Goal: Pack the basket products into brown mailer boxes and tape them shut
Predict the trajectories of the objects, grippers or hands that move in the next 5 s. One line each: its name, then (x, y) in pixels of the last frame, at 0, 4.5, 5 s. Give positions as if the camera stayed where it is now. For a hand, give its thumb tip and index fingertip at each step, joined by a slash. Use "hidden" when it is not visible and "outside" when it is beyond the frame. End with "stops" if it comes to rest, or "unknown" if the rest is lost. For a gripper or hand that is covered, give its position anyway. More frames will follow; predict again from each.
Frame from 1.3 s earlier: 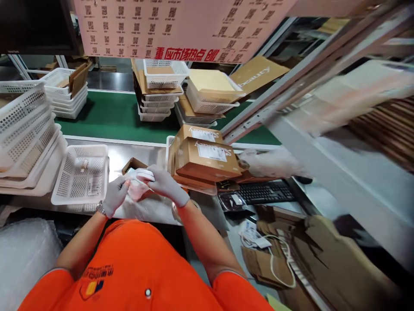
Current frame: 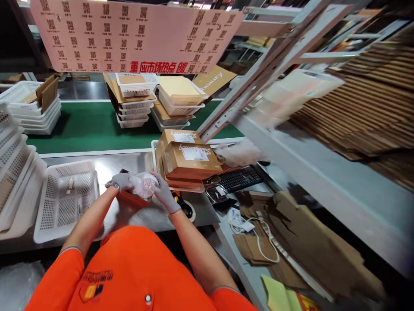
small brown mailer box: (133, 195) (151, 203) (151, 203)
left hand: (134, 187)/(131, 182) (137, 198)/(124, 186) (139, 198)/(129, 184)
right hand: (149, 184)/(146, 172) (156, 196)/(149, 197) (172, 214)/(182, 206)

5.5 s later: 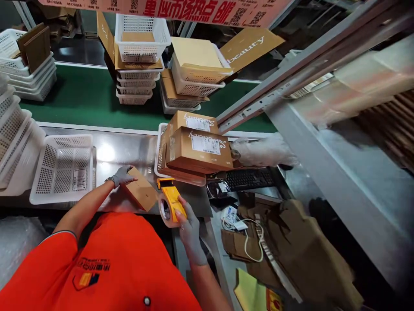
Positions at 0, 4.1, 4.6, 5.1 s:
small brown mailer box: (140, 189) (134, 177) (133, 176) (130, 177)
right hand: (176, 208)/(174, 196) (126, 190)/(130, 174) (124, 189)/(129, 172) (113, 178)/(116, 171)

